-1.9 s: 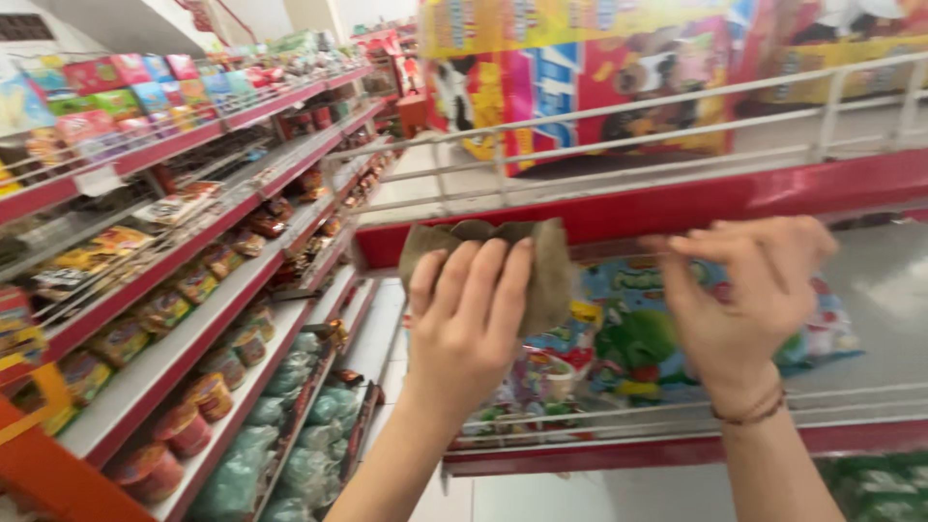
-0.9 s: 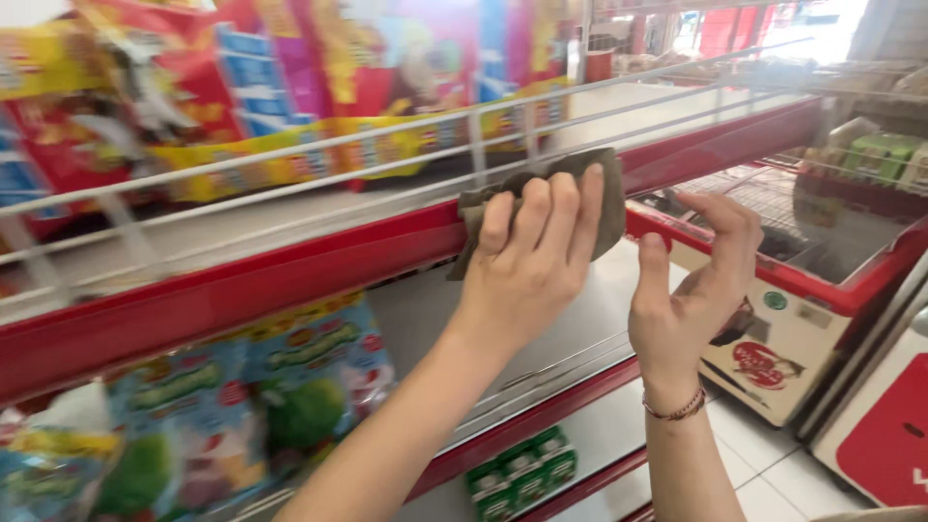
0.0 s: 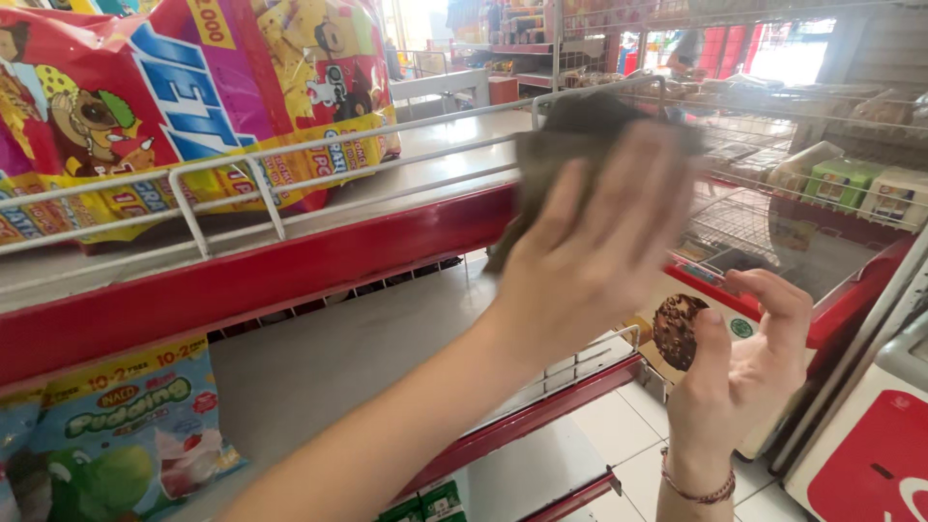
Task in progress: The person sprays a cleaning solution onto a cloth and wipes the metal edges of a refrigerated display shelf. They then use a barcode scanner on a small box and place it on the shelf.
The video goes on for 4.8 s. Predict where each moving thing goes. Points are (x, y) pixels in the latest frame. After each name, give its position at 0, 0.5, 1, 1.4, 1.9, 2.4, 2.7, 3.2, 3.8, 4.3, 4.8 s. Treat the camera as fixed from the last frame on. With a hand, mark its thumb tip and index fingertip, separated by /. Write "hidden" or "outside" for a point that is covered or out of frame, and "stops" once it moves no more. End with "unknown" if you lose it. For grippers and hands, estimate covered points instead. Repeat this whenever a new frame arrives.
olive-brown cloth: (592, 167) (621, 179) (304, 286) outside outside outside outside outside outside (289, 512) (539, 392)
left hand: (638, 227)/(667, 156) (656, 216)/(684, 145) (340, 305)/(344, 240) outside outside outside outside outside outside outside/(338, 475) (562, 408)/(569, 363)
right hand: (706, 305)/(740, 282) (673, 299)/(692, 278) (374, 376)/(409, 262) outside outside outside outside outside outside outside/(375, 477) (642, 427)/(645, 390)

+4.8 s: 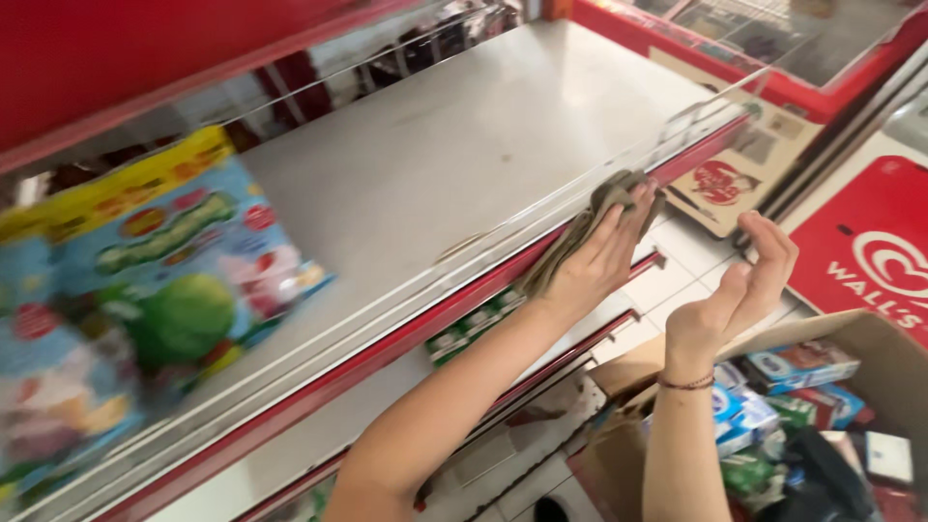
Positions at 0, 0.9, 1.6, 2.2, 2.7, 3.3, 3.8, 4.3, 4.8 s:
olive-brown cloth: (597, 225) (548, 247) outside outside outside outside (223, 408) (559, 244) (753, 173)
left hand: (620, 241)/(641, 192) (568, 266)/(595, 216) outside outside/(7, 464) outside outside (256, 417)/(243, 350) (583, 259)/(584, 192) (767, 195)/(794, 131)
right hand: (742, 259)/(742, 220) (632, 272)/(628, 250) outside outside/(68, 469) outside/(46, 457) outside/(29, 475) (309, 506)/(348, 369) (655, 347)/(687, 262) (840, 295)/(860, 232)

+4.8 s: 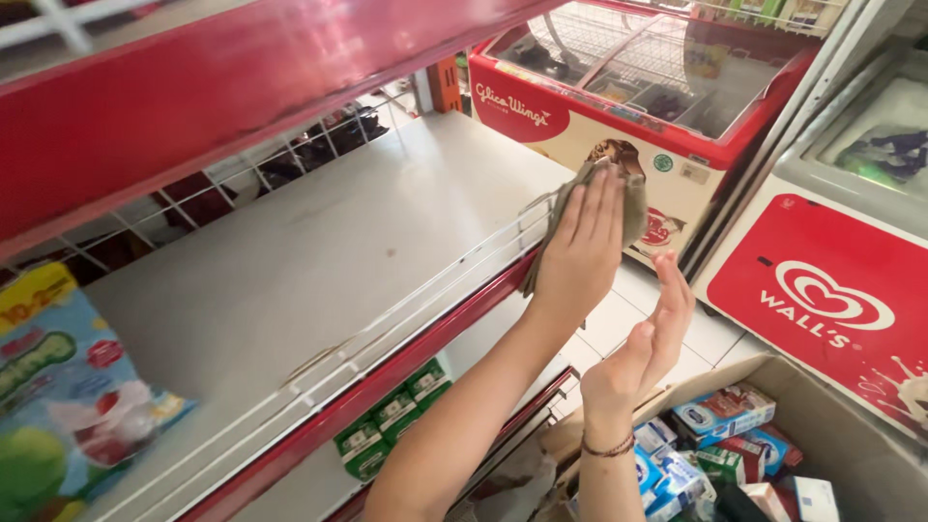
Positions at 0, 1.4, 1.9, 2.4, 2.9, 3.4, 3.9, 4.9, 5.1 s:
olive-brown cloth: (592, 215) outside outside outside outside outside (387, 411) (572, 286) (517, 298)
left hand: (609, 231)/(611, 176) outside outside outside outside outside (411, 426)/(390, 376) (595, 307)/(604, 263) (522, 319)/(535, 269)
right hand: (652, 318)/(663, 258) outside outside outside outside outside (482, 394)/(486, 370) (691, 309)/(689, 293) (683, 308)/(684, 292)

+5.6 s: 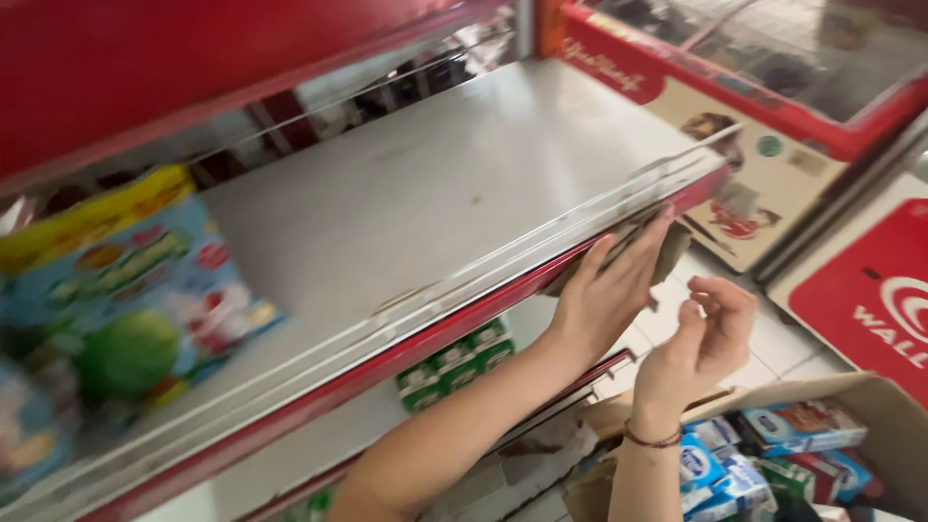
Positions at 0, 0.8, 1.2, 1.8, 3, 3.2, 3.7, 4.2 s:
olive-brown cloth: (626, 254) outside outside outside outside outside (418, 432) (567, 365)
left hand: (643, 268)/(657, 211) outside outside outside/(233, 502) outside outside (439, 457)/(423, 414) (584, 381)/(574, 345)
right hand: (690, 305)/(692, 291) outside outside/(197, 520) outside/(296, 519) outside/(282, 505) outside/(285, 503) (451, 468)/(439, 429) (579, 448)/(576, 416)

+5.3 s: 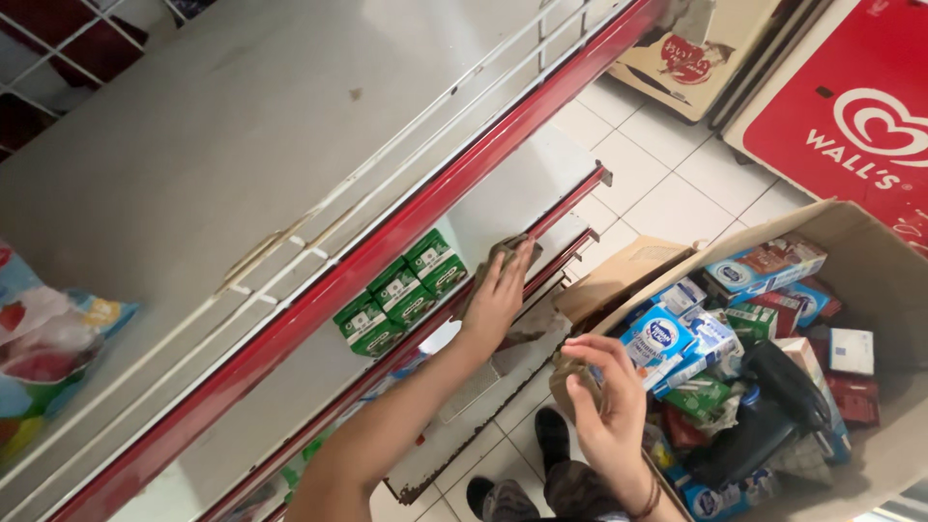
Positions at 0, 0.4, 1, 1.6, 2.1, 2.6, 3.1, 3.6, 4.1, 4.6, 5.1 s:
olive-brown cloth: (496, 273) (567, 210) (431, 337) outside outside outside (539, 520) outside outside outside outside
black barcode scanner: (764, 413) (764, 413) (764, 413) (764, 413) (764, 413) (764, 413) (764, 413) (764, 413) (784, 406) (754, 375) (728, 415)
green checkered cloth: (795, 463) (795, 463) (795, 463) (795, 463) (795, 463) (795, 463) (795, 463) (795, 463) (795, 463) (745, 428) (826, 413)
left hand: (512, 285)/(525, 246) (569, 234)/(585, 197) (453, 341)/(461, 307) outside/(245, 503) outside outside (482, 511)/(474, 462) (788, 479)/(796, 441) (773, 461)/(783, 381) (745, 431)/(753, 359) (742, 445)/(736, 396)
right hand: (573, 377)/(567, 351) (575, 378)/(567, 353) (485, 406)/(474, 383) outside outside outside (556, 489)/(560, 438) outside (900, 400)/outside (767, 440)/(769, 414) (900, 452)/(848, 430)

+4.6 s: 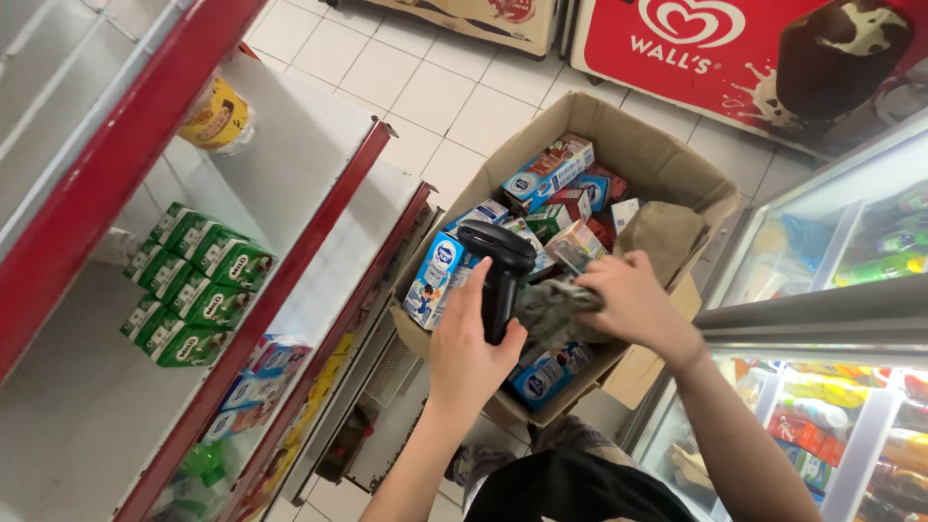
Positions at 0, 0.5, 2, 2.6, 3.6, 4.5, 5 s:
black barcode scanner: (500, 270) (518, 310) hidden hidden hidden hidden hidden
green checkered cloth: (558, 312) (615, 274) outside outside hidden hidden hidden
left hand: (511, 321)/(484, 257) (536, 331)/(517, 290) outside outside unknown
right hand: (580, 315)/(577, 292) (674, 285)/(637, 281) outside outside unknown

